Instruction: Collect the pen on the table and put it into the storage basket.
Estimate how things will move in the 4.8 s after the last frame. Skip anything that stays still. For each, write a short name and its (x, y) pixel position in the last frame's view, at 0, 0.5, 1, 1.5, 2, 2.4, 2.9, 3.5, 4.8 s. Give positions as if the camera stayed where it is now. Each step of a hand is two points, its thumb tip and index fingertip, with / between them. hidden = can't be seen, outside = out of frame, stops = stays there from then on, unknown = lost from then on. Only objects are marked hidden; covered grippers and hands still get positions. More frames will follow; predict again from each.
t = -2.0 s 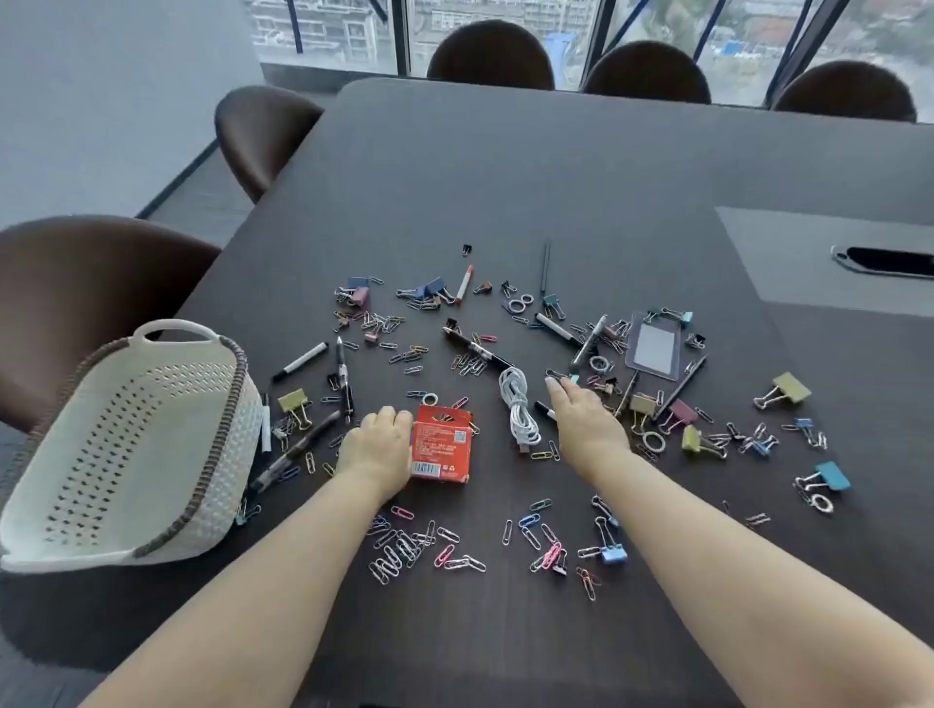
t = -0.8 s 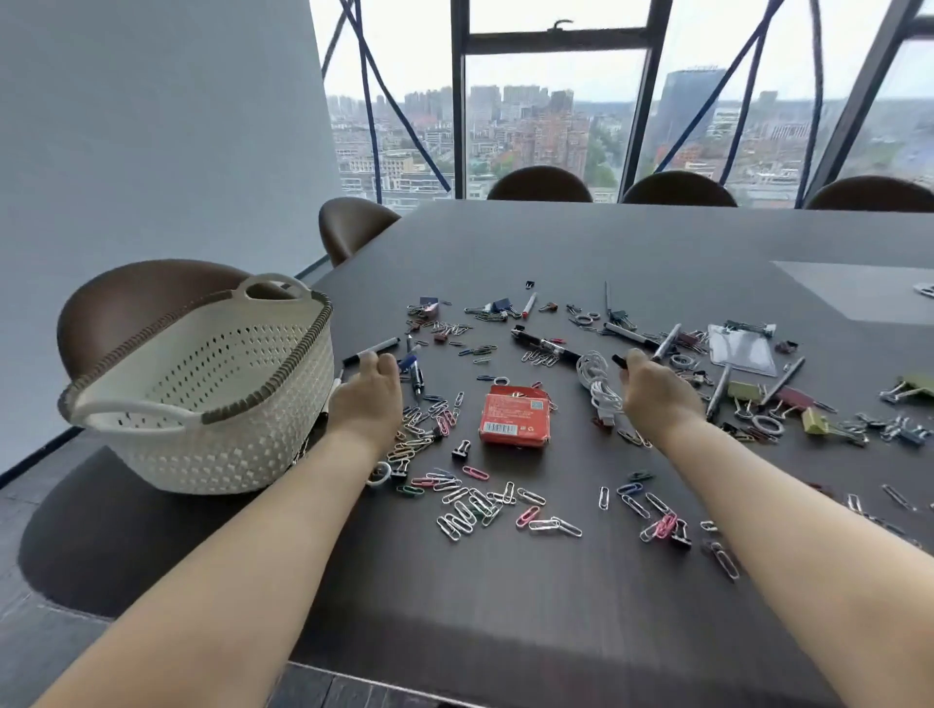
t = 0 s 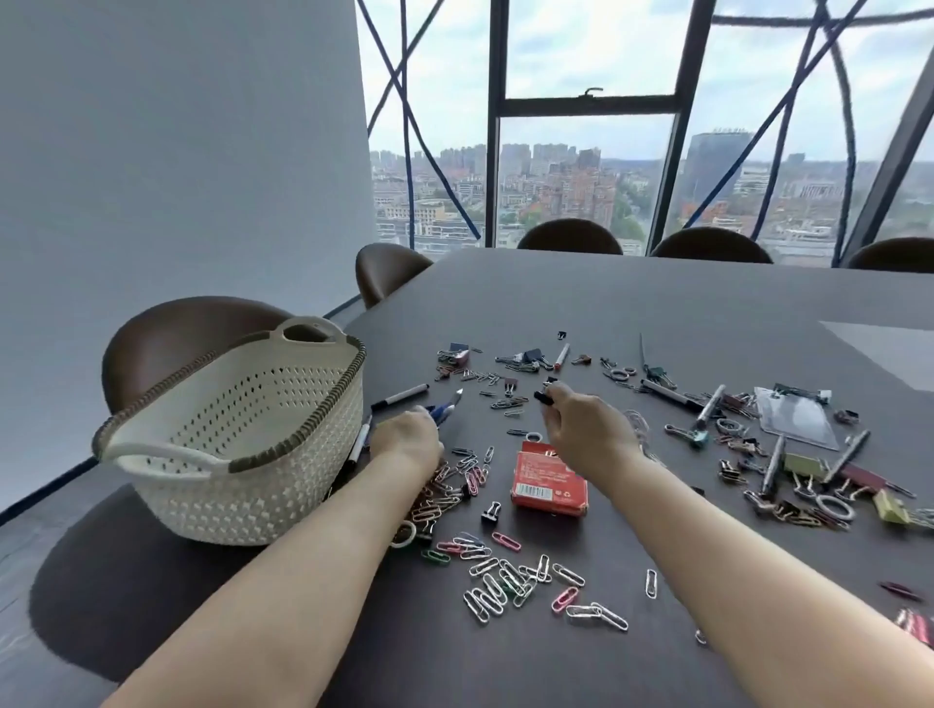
bunch of blue and black pens: (436, 415) (373, 438) (394, 416) (400, 438) (407, 441) (411, 413) (432, 370) (472, 350) (617, 393)
bunch of black and grey pens: (546, 399) (516, 409) (557, 411) (554, 420) (555, 427) (567, 428) (577, 427) (594, 419) (788, 400)
left hand: (430, 439)/(413, 424) (355, 456)/(351, 433) (363, 439)/(357, 419) (400, 451)/(371, 450) (407, 457)/(380, 453) (400, 438)/(386, 438) (417, 387)/(409, 381) (464, 361)/(455, 367) (615, 401)/(599, 392)
right hand: (547, 397)/(551, 395) (517, 412)/(521, 408) (556, 415)/(560, 413) (554, 424)/(559, 426) (553, 431)/(559, 428) (566, 433)/(570, 432) (576, 426)/(576, 416) (592, 421)/(595, 422) (802, 419)/(796, 416)

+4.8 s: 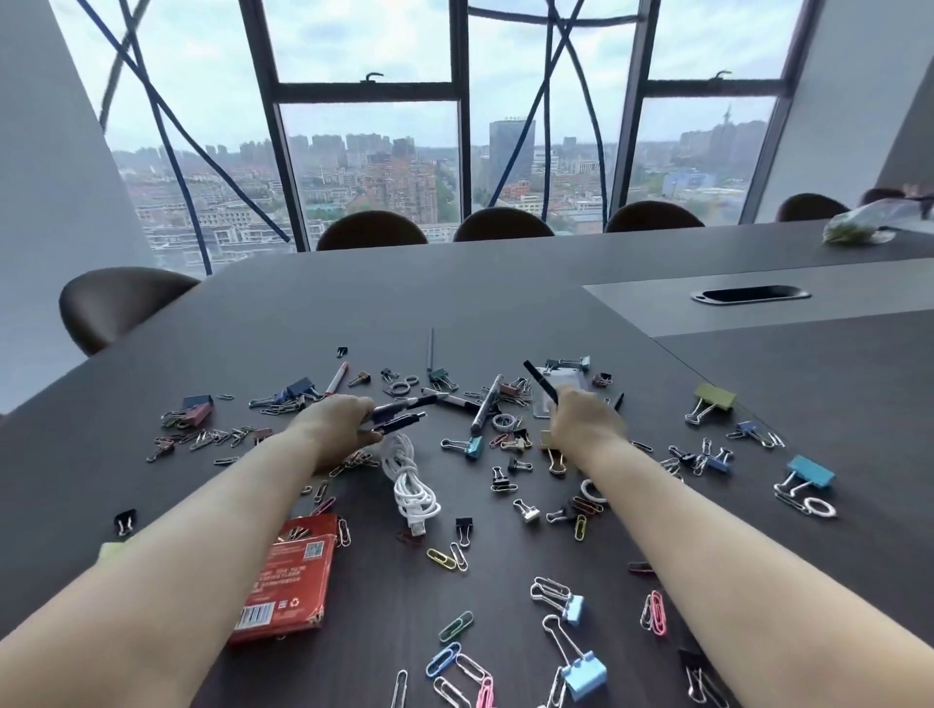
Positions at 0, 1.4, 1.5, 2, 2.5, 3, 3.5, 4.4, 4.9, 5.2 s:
bunch of blue and black pens: (387, 419) (409, 353) (382, 352) (329, 353) (344, 359) (345, 359) (330, 337) outside outside outside
bunch of black and grey pens: (546, 385) (513, 372) (478, 369) (436, 378) (422, 322) (420, 332) (433, 340) (16, 485) (4, 505) outside
left hand: (383, 430)/(368, 423) (414, 377)/(404, 383) (387, 383)/(380, 383) (332, 371)/(321, 380) (328, 378)/(323, 376) (337, 374)/(327, 379) (336, 372)/(331, 365) outside outside outside
right hand: (561, 402)/(558, 397) (505, 383)/(516, 401) (474, 380)/(487, 387) (441, 387)/(455, 383) (426, 338)/(441, 339) (430, 344)/(438, 345) (431, 362)/(421, 365) outside/(14, 556) outside/(11, 572) outside

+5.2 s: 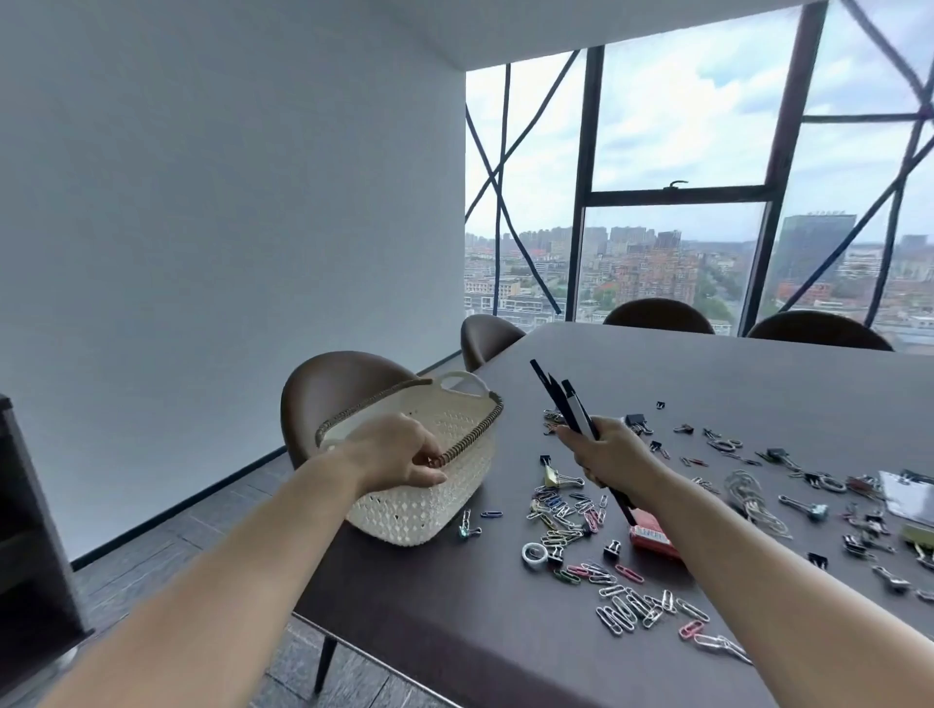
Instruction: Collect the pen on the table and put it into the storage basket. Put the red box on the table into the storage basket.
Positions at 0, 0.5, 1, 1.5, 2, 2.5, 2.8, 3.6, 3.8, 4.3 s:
white storage basket: (416, 467) (482, 475) (474, 470) (428, 456) (407, 452) stops
red box: (655, 534) (655, 534) (655, 534) (655, 534) (655, 534) (655, 534) (652, 521) (654, 472) (615, 448) (587, 446)
bunch of blue and black pens: (432, 430) (430, 463) (430, 463) hidden hidden hidden hidden hidden hidden hidden
bunch of black and grey pens: (574, 413) (440, 351) (466, 426) hidden hidden hidden hidden hidden hidden hidden
handful of paper clips: hidden hidden hidden hidden (562, 530) (591, 539) (584, 513) (554, 467) (473, 338) hidden
left hand: (447, 476)/(424, 478) (419, 482)/(391, 478) (412, 465)/(384, 464) (395, 459)/(367, 458) (529, 572)/(501, 506) (634, 582)/(608, 499) (592, 516)/(592, 494) (578, 456)/(553, 467) (493, 329)/(473, 345) (449, 401)/(441, 416)
right hand: (556, 429)/(574, 449) (423, 369)/(449, 383) (442, 437)/(467, 433) (480, 396)/(482, 406) (606, 531)/(603, 519) (668, 620)/(696, 530) (642, 538)/(665, 490) (635, 485)/(662, 443) (598, 460)/(621, 419) (571, 459)/(593, 418)

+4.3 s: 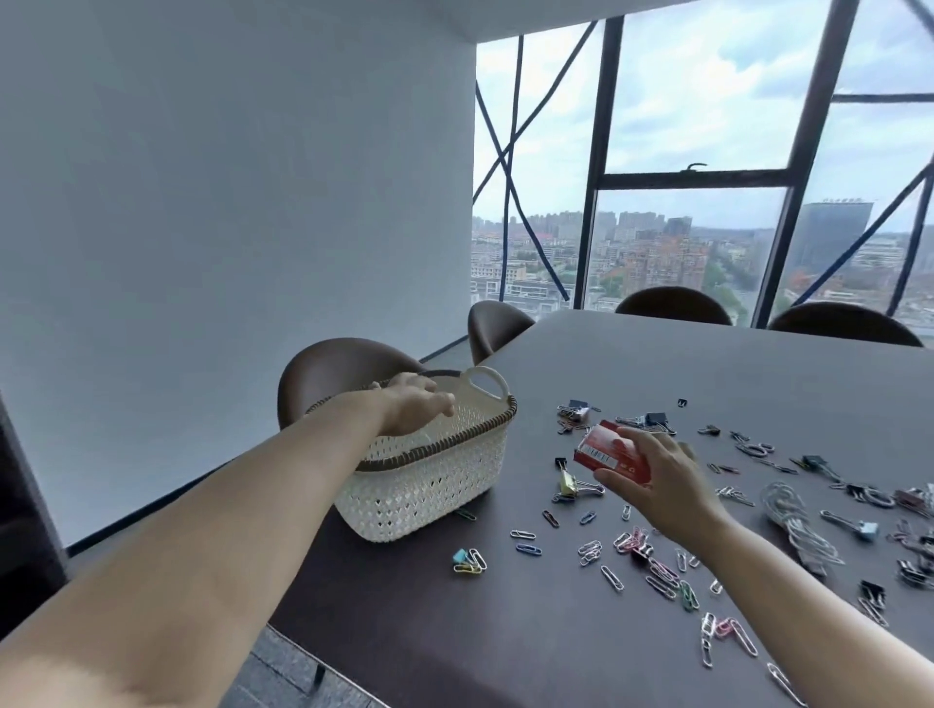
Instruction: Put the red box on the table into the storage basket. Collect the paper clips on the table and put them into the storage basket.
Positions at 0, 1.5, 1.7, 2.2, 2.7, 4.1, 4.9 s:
red box: (613, 454) (489, 469) stops
handful of paper clips: (649, 563) hidden hidden (658, 574) (725, 598) (724, 531) (724, 501)
handful of clips with blue binder clip: outside outside outside outside hidden (882, 574) (894, 536)
left hand: (459, 401)/(450, 415) (360, 422)/(348, 431) (499, 538)/(498, 509) (670, 607)/(637, 525) (772, 642)/(739, 553) (754, 533)/(725, 526) (732, 491)/(703, 513)
right hand: (596, 470)/(620, 423) (489, 422)/(485, 425) (581, 496)/(578, 498) (774, 593)/(770, 579) (862, 664)/(909, 620) (851, 557)/(878, 563) (860, 525)/(892, 557)

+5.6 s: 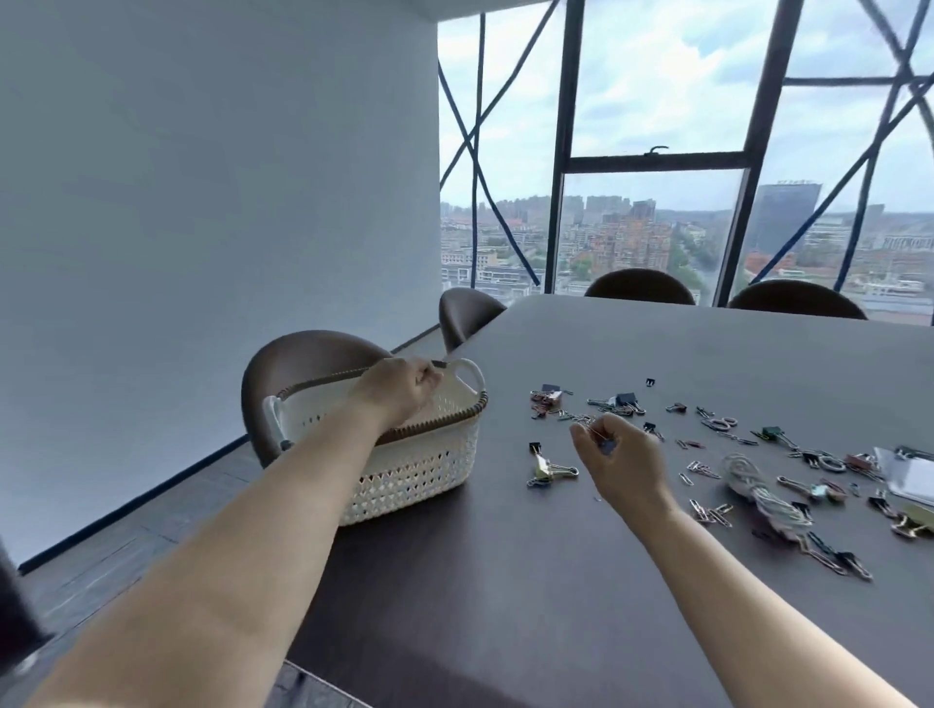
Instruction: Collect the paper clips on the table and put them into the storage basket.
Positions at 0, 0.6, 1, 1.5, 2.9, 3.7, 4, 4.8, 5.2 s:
white storage basket: (387, 445) (381, 447) (440, 453) (468, 467) (414, 446) (449, 449) (447, 441) (420, 447) (420, 447)
coiled white cable: (765, 496) (765, 496) (765, 496) (765, 496) (748, 476) hidden hidden hidden hidden
handful of clips with blue binder clip: (601, 441) (592, 445) (561, 380) (473, 418) hidden hidden hidden hidden hidden
handful of clips with yellow binder clip: (544, 469) (544, 469) (544, 469) (544, 469) (544, 469) (544, 469) (544, 469) (614, 488) (600, 478)
left hand: (440, 369)/(431, 376) (439, 415)/(407, 434) (462, 475)/(452, 453) (451, 480)/(393, 481) (538, 479)/(525, 443) (420, 494)/(402, 445) (410, 504)/(398, 440) (644, 491)/(621, 445) (629, 471)/(572, 435)
right hand: (574, 425)/(591, 451) (565, 428)/(584, 454) (529, 354)/(549, 390) (457, 388)/(461, 402) (749, 514)/(740, 493) (506, 412)/(483, 420) (613, 441)/(595, 432) (689, 495)/(716, 465) (744, 507)/(735, 489)

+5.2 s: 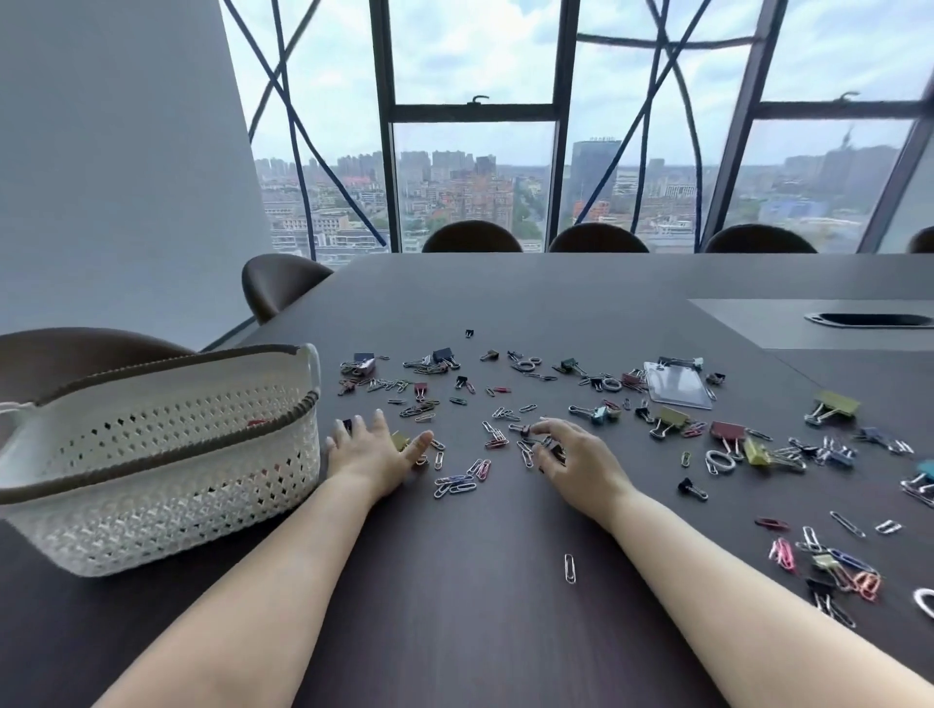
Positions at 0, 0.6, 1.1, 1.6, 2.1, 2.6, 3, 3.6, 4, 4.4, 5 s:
handful of clips with yellow binder clip: (409, 447) (474, 515) (483, 446) (481, 411) (482, 414) (480, 413) (477, 414) (358, 346) (171, 444) hidden hidden
handful of mixed clips: hidden (601, 426) (584, 421) (562, 406) (561, 411) (564, 411) (564, 410) (480, 346) (299, 330) (178, 349) hidden
left hand: (431, 435)/(375, 407) (522, 559)/(488, 460) (511, 463)/(492, 393) (501, 412)/(495, 397) (505, 415)/(495, 406) (496, 410)/(478, 408) (489, 406)/(474, 414) (381, 332)/(354, 358) (204, 386)/(214, 404) (140, 391)/(115, 419) (155, 491)/(161, 487)
right hand: (534, 446)/(528, 430) (549, 576)/(575, 469) (527, 428)/(577, 380) (540, 402)/(561, 396) (543, 410)/(558, 407) (556, 405)/(568, 408) (560, 399)/(569, 405) (462, 335)/(466, 359) (286, 313)/(290, 340) (184, 355)/(168, 355) (308, 395)/(298, 398)

